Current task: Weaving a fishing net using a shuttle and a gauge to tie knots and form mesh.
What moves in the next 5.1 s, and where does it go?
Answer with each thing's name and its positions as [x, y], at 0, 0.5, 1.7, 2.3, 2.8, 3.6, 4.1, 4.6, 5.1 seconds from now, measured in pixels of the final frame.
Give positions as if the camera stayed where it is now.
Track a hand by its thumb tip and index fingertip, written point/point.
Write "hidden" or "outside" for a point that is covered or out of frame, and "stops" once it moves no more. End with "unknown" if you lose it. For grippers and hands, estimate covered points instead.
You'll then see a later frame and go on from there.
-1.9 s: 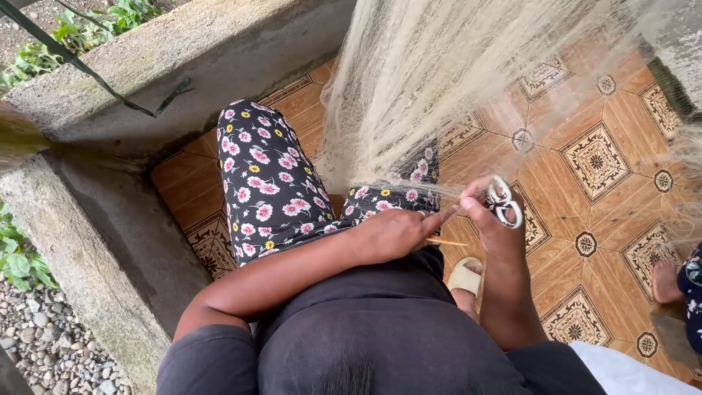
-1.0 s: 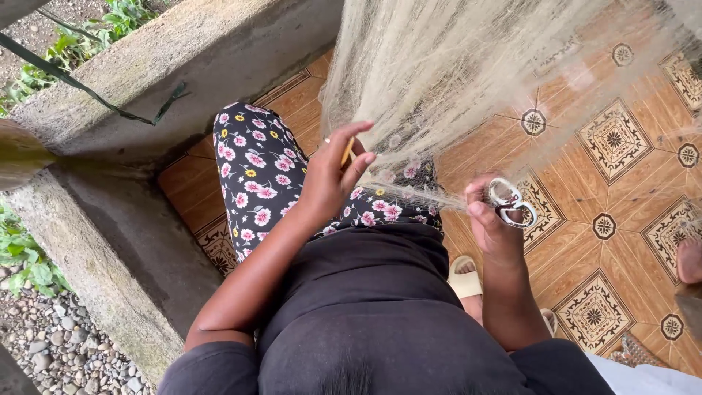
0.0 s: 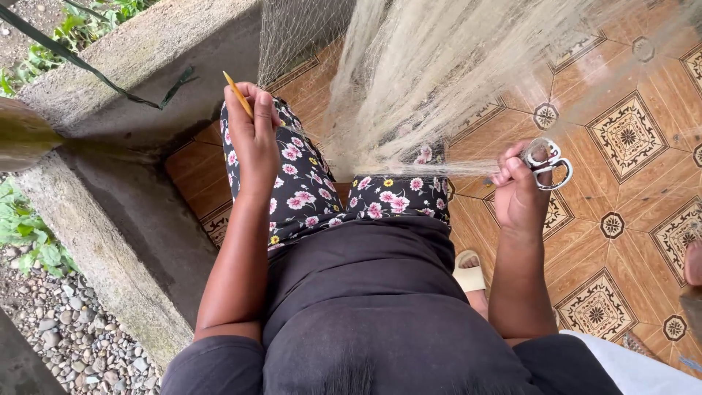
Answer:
orange netting shuttle: [240, 97] [243, 108] [346, 181] [418, 211] [344, 132] [357, 144] [315, 127] [247, 122] [253, 120]
white-handled scissors: [544, 166] [527, 177] [491, 182] [513, 191] [496, 225] [497, 215] [522, 185] [481, 136] [484, 134]
pale fishing net: [439, 71] [423, 71] [447, 38] [489, 40] [501, 62] [496, 86] [472, 83] [418, 87] [410, 84]
left hand: [261, 90]/[265, 95] [262, 101]/[267, 104] [360, 177]/[360, 150] [419, 216]/[440, 207] [367, 141]/[371, 123] [384, 154]/[383, 131] [342, 129]/[337, 131] [265, 114]/[266, 119] [267, 115]/[268, 116]
right hand: [510, 159]/[517, 156] [492, 173]/[492, 166] [461, 184]/[457, 168] [481, 196]/[476, 171] [515, 243]/[462, 243] [522, 232]/[462, 232] [512, 196]/[478, 170] [443, 131]/[450, 127] [449, 126]/[456, 123]

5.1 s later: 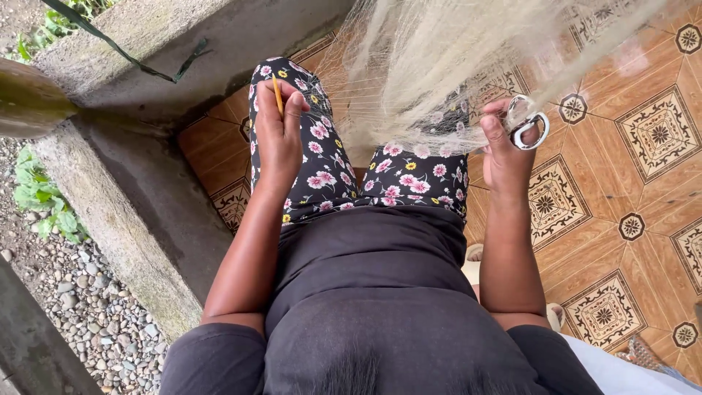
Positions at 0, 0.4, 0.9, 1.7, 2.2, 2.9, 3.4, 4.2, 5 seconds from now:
orange netting shuttle: [279, 97] [341, 134] [434, 215] [382, 149] [389, 166] [394, 135] [296, 101] [266, 105] [277, 106]
white-handled scissors: [523, 125] [539, 137] [501, 166] [475, 188] [483, 178] [480, 193] [506, 146] [523, 124] [520, 127]
pale fishing net: [450, 66] [471, 63] [484, 66] [491, 74] [499, 64] [510, 72] [486, 65] [463, 65] [463, 67]
left hand: [293, 92]/[295, 93] [367, 143]/[354, 94] [425, 214]/[445, 187] [400, 153]/[415, 146] [400, 162]/[413, 153] [409, 138]/[415, 102] [317, 104]/[334, 117] [292, 99]/[312, 87] [301, 103]/[314, 79]
right hand: [485, 114]/[493, 111] [502, 134]/[515, 115] [448, 175]/[464, 134] [442, 187]/[437, 194] [450, 177]/[445, 181] [459, 211]/[453, 218] [477, 162]/[477, 141] [492, 125]/[483, 123] [489, 129]/[484, 124]

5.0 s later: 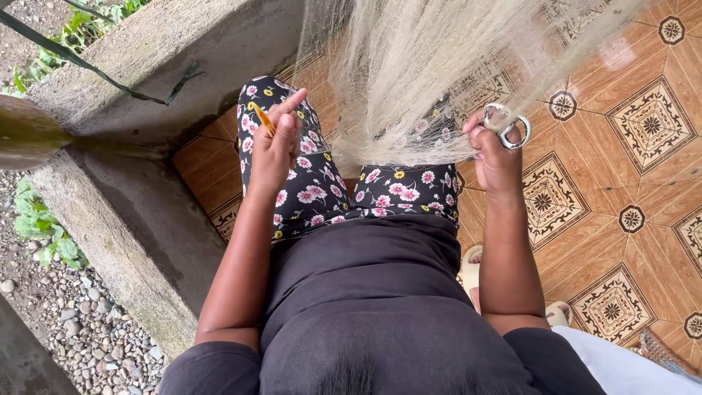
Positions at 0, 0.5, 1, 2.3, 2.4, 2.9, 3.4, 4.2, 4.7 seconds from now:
orange netting shuttle: [264, 120] [432, 208] [361, 121] [276, 103] [276, 103] [367, 165] [419, 195] [378, 95] [272, 95]
white-handled scissors: [505, 126] [489, 156] [491, 186] [521, 141] [520, 142] [515, 141] [493, 147] [492, 149] [482, 118]
pale fishing net: [444, 71] [467, 45] [492, 60] [462, 73] [461, 73] [459, 70] [460, 67] [457, 77] [421, 79]
left hand: [287, 115]/[299, 91] [431, 204]/[444, 175] [376, 121]/[377, 89] [293, 94]/[298, 98] [294, 95]/[300, 99] [370, 157]/[391, 139] [410, 189]/[444, 163] [396, 97]/[395, 101] [294, 86]/[296, 89]
right hand: [475, 130]/[470, 125] [432, 165]/[457, 126] [459, 198]/[456, 200] [484, 149]/[485, 137] [482, 149]/[483, 140] [478, 146]/[479, 119] [454, 151]/[456, 141] [454, 155]/[456, 147] [449, 117]/[452, 108]

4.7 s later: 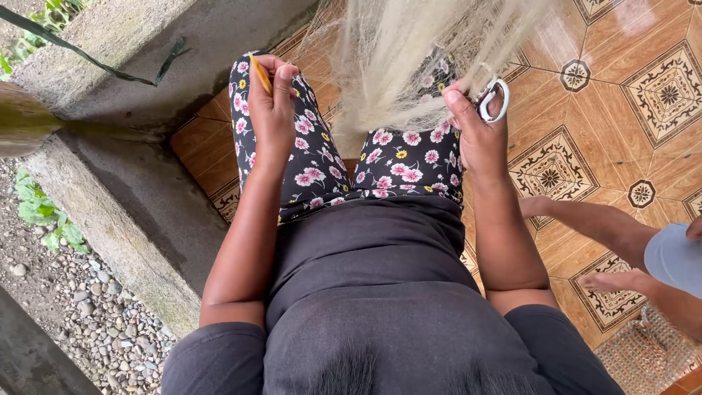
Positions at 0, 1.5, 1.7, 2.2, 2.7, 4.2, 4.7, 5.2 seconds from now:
orange netting shuttle: [262, 77] [264, 78] [266, 72] [277, 109] [287, 143] [357, 184] [346, 165] [361, 162]
white-handled scissors: [488, 97] [480, 121] [453, 163] [403, 142] [413, 123] [389, 164] [381, 148] [393, 139]
pale fishing net: [422, 55] [411, 48] [417, 50] [407, 43] [403, 49] [417, 50] [415, 53] [417, 57]
left hand: [285, 66]/[288, 69] [290, 69]/[294, 77] [289, 63]/[296, 74] [301, 99]/[309, 107] [313, 135]/[320, 141] [347, 189]/[349, 163] [371, 159]/[379, 142] [369, 148]/[383, 133]
right hand: [453, 97]/[456, 86] [444, 115]/[486, 86] [428, 143]/[471, 127] [391, 129]/[380, 88] [376, 125]/[373, 119] [411, 120]/[409, 115] [399, 136]/[393, 132] [392, 137]/[393, 126]

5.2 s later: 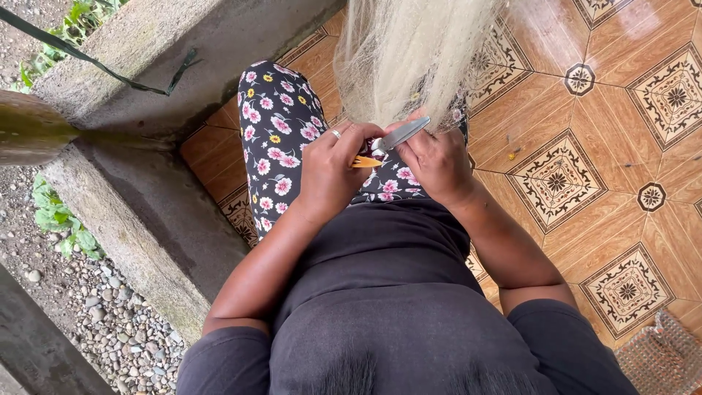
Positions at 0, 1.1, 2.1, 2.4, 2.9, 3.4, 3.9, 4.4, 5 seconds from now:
orange netting shuttle: [363, 162] [321, 119] [340, 140] [345, 142] [343, 139] [322, 115] [335, 121] [341, 133] [365, 187]
white-handled scissors: [393, 139] [339, 108] [372, 131] [378, 131] [367, 120] [338, 102] [355, 110] [361, 121] [376, 171]
pale fishing net: [415, 60] [402, 61] [395, 56] [394, 55] [398, 57] [401, 60] [414, 52] [416, 53] [422, 63]
left hand: [371, 149]/[383, 133] [371, 120]/[364, 125] [391, 151]/[381, 101] [378, 138]/[386, 104] [372, 123]/[370, 118] [372, 122]/[369, 121] [389, 132]/[384, 127] [393, 139]/[387, 134] [387, 188]/[368, 162]
right hand: [394, 138]/[394, 128] [386, 127]/[373, 126] [388, 116]/[381, 114] [386, 120]/[385, 120] [386, 125]/[380, 124] [385, 127]/[380, 129] [397, 130]/[392, 138] [405, 136]/[404, 144] [422, 127]/[417, 132]

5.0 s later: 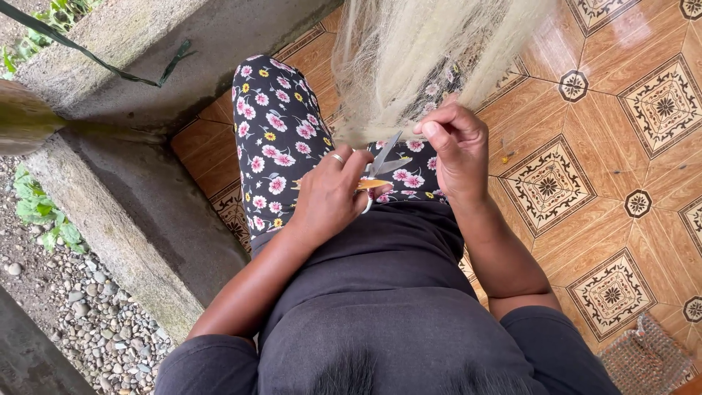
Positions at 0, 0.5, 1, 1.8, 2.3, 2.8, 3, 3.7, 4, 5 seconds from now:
orange netting shuttle: [364, 184] [366, 190] [367, 191] [371, 191] [372, 192] [372, 190] [368, 188] [358, 172] [351, 163] [356, 169]
white-handled scissors: [376, 168] [378, 171] [385, 170] [386, 170] [388, 170] [388, 170] [384, 167] [389, 153] [377, 141] [369, 147]
pale fishing net: [428, 60] [434, 63] [438, 61] [442, 64] [444, 63] [444, 62] [439, 62] [427, 61] stops
left hand: [387, 185]/[368, 159] [378, 190]/[368, 170] [380, 187]/[372, 166] [377, 186]/[371, 172] [376, 188]/[370, 176] [377, 188]/[371, 175] [377, 183]/[371, 171] [378, 158]/[391, 139] [389, 148]/[383, 145] [370, 163]/[363, 145]
right hand: [425, 125]/[420, 130] [423, 147]/[416, 150] [413, 157]/[409, 157] [417, 157]/[418, 158] [416, 157]/[421, 159] [415, 156]/[417, 157] [413, 155]/[414, 157] [399, 144]/[396, 153] [398, 148]/[394, 153] [411, 130]/[412, 131]

